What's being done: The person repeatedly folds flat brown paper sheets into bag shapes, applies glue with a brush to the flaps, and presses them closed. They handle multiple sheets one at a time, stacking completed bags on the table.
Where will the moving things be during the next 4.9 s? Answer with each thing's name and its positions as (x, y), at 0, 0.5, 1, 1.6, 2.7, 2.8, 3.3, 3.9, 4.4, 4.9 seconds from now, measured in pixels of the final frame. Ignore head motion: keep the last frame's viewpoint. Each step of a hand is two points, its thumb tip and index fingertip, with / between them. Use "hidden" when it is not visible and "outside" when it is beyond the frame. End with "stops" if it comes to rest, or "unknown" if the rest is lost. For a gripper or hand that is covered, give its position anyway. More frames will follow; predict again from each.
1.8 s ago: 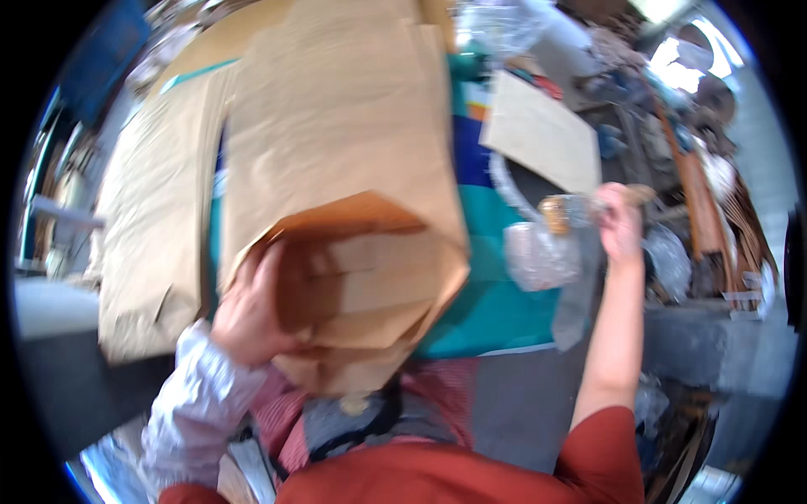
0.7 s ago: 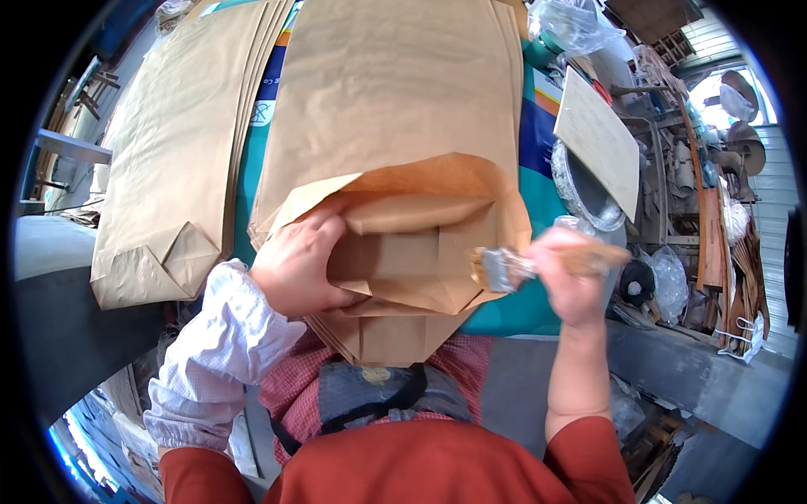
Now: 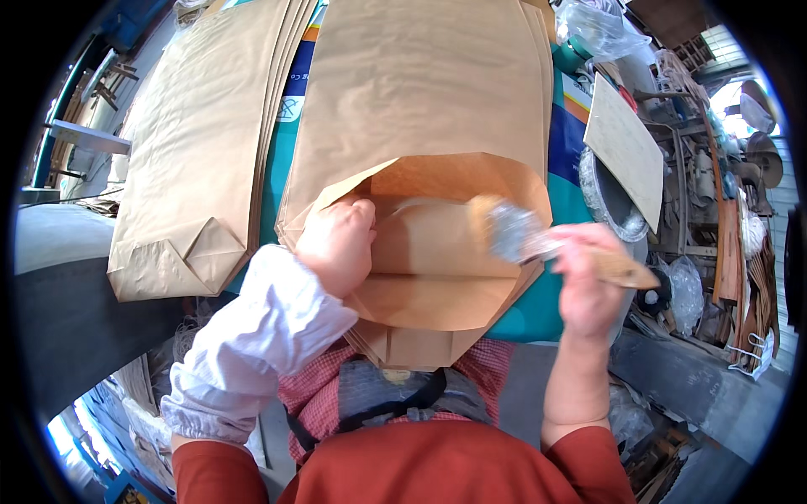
wooden-handled glue brush: (549, 248) (451, 246) (568, 173) (477, 173) (464, 360) (459, 372) (424, 350) (456, 374) (505, 152) (441, 140)
brown paper bag: (422, 126) (427, 127) (430, 120) (424, 138) (422, 150) (425, 150) (421, 149) (431, 140) (428, 127) (422, 116)
left hand: (369, 243)/(361, 236) (376, 220)/(370, 214) (374, 221)/(370, 216) (375, 208)/(355, 162) (380, 242)/(382, 191) (382, 239)/(385, 191) (379, 223)/(387, 196) (371, 224)/(386, 197) (372, 229)/(382, 202) (376, 232)/(368, 217)
right hand: (547, 234)/(541, 235) (448, 234)/(450, 244) (586, 192)/(563, 170) (516, 184)/(490, 173) (462, 369)/(460, 359) (459, 378)/(456, 367) (426, 363)/(417, 353) (462, 379)/(462, 370) (498, 148)/(498, 150) (434, 137)/(434, 134)

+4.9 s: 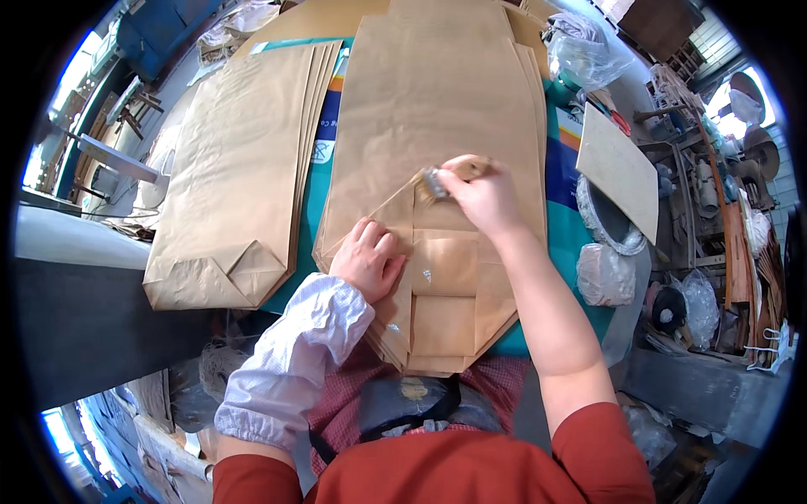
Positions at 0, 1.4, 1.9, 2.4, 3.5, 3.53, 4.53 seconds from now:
wooden-handled glue brush: (451, 176) (613, 276) stops
brown paper bag: (435, 157) (434, 176) (433, 172) (432, 178) (423, 136) (424, 137) (237, 168)
brown paper bag: hidden hidden hidden (463, 341) (463, 341) (463, 341) (443, 165)
left hand: (399, 258)/(392, 246) (368, 298)/(396, 272) (366, 332)/(391, 307) (387, 268)/(373, 271) (440, 261)/(438, 244) (430, 255)/(425, 241) (372, 236)/(368, 213)
right hand: (446, 174)/(446, 173) (507, 300)/(486, 276) (494, 332)/(496, 318) (484, 277)/(495, 281) (486, 278)/(506, 232) (485, 276)/(501, 233) (499, 261)/(511, 235)

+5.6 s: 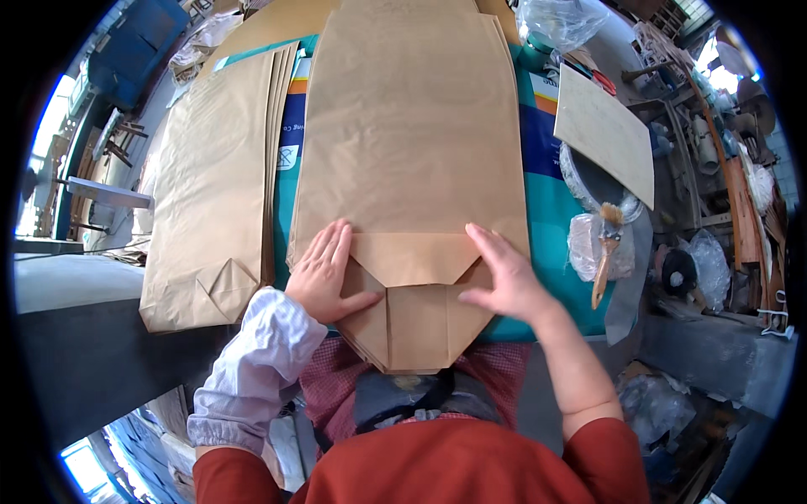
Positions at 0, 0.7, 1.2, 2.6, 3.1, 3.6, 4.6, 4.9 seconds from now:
wooden-handled glue brush: (607, 249) (607, 249) (607, 249) (607, 249) (607, 249) (607, 249) (623, 209) (643, 217)
brown paper bag: (410, 157) (436, 160) (402, 167) (399, 177) (397, 169) (421, 159) (458, 140) (437, 158)
left hand: (369, 284)/(344, 220) (351, 222)/(369, 217) (381, 197)/(380, 170) (344, 295)/(352, 269) (359, 290)/(375, 253) (370, 266)/(363, 262) (381, 341)/(360, 236) (385, 330)/(370, 218)
right hand: (463, 290)/(474, 226) (383, 242)/(393, 235) (426, 231)/(431, 219) (490, 289)/(482, 252) (500, 315)/(483, 300) (469, 273)/(475, 266) (622, 217)/(620, 205) (665, 204)/(654, 203)

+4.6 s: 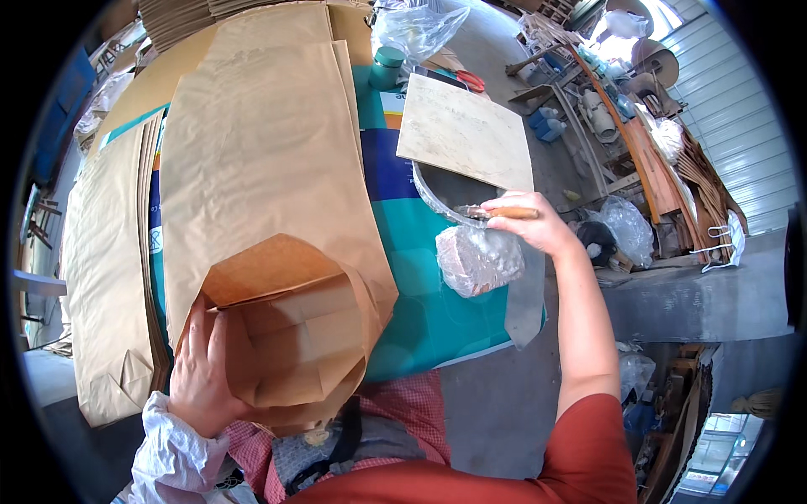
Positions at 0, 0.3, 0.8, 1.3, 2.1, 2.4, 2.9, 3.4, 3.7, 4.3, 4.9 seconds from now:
wooden-handled glue brush: (494, 212) (511, 216) (271, 345) (384, 332) (327, 323) (281, 334) (393, 217) (303, 247) (302, 261) (359, 383) (284, 409)
brown paper bag: (265, 202) (257, 219) (236, 240) (239, 229) (254, 236) (258, 225) (261, 225) (258, 232) (255, 236) stops
left hand: (265, 405)/(216, 311) (265, 394)/(222, 292) (270, 389)/(234, 297) (260, 389)/(239, 331) (248, 338)/(239, 336) (248, 318)/(234, 315) (264, 312)/(263, 311) (219, 322)/(193, 291) (264, 358)/(242, 314) (265, 340)/(244, 296) (244, 320)/(247, 293)
right hand: (492, 221)/(489, 208) (532, 196)/(517, 199) (254, 346)/(260, 349) (362, 330)/(366, 335) (313, 319)/(319, 325) (265, 333)/(271, 335) (413, 231)/(391, 211) (344, 245)/(308, 246) (338, 253)/(305, 255) (365, 394)/(354, 384) (290, 421)/(269, 412)

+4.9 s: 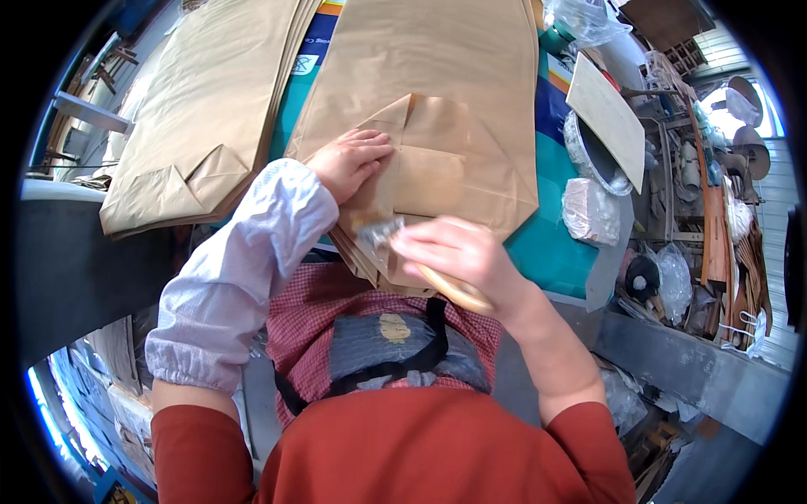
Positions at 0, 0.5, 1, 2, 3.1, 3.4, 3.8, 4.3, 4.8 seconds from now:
wooden-handled glue brush: (416, 257) (443, 323) (517, 264) (477, 103) (606, 214) stops
left hand: (375, 170)/(390, 148) (380, 170)/(396, 145) (374, 174)/(388, 150) (378, 180)/(377, 160) (342, 166)/(349, 158) (347, 211)/(377, 182) (343, 255)/(378, 233) (368, 190)/(356, 187) (394, 160)/(360, 155)
right hand: (415, 273)/(405, 252) (444, 337)/(438, 322) (508, 273)/(509, 263) (463, 107)/(464, 99) (498, 190)/(494, 185) (491, 237)/(472, 210) (480, 264)/(475, 240) (475, 207)/(488, 212) (469, 183)/(487, 190)

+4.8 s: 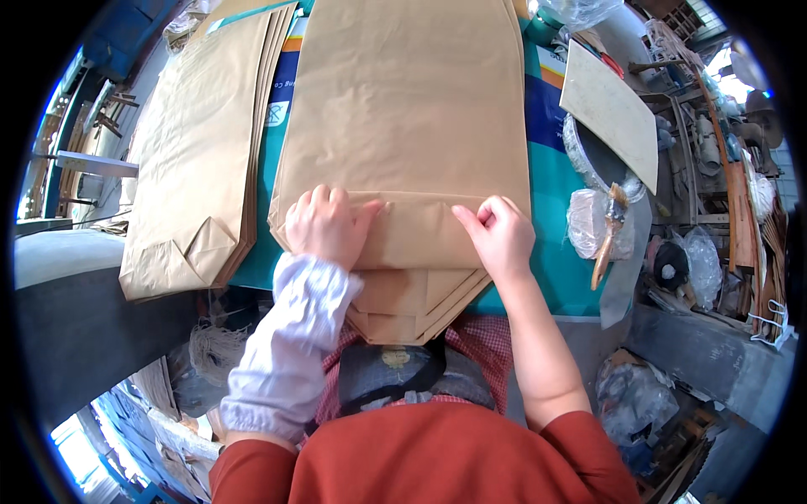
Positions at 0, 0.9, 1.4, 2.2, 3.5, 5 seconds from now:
brown paper bag: (403, 129) (408, 122) (346, 84) (200, 146) stops
brown paper bag: (401, 296) (401, 296) (401, 296) (376, 136) (400, 129) (398, 126)
left hand: (374, 206)/(340, 206) (393, 266)/(387, 201) (350, 211)/(349, 199) (279, 261)/(300, 237) (361, 277)/(322, 205) (369, 169)/(375, 153)
right hand: (457, 216)/(479, 219) (413, 273)/(435, 208) (449, 243)/(457, 202) (486, 210)/(494, 180) (435, 279)/(472, 206) (427, 272)/(426, 265)

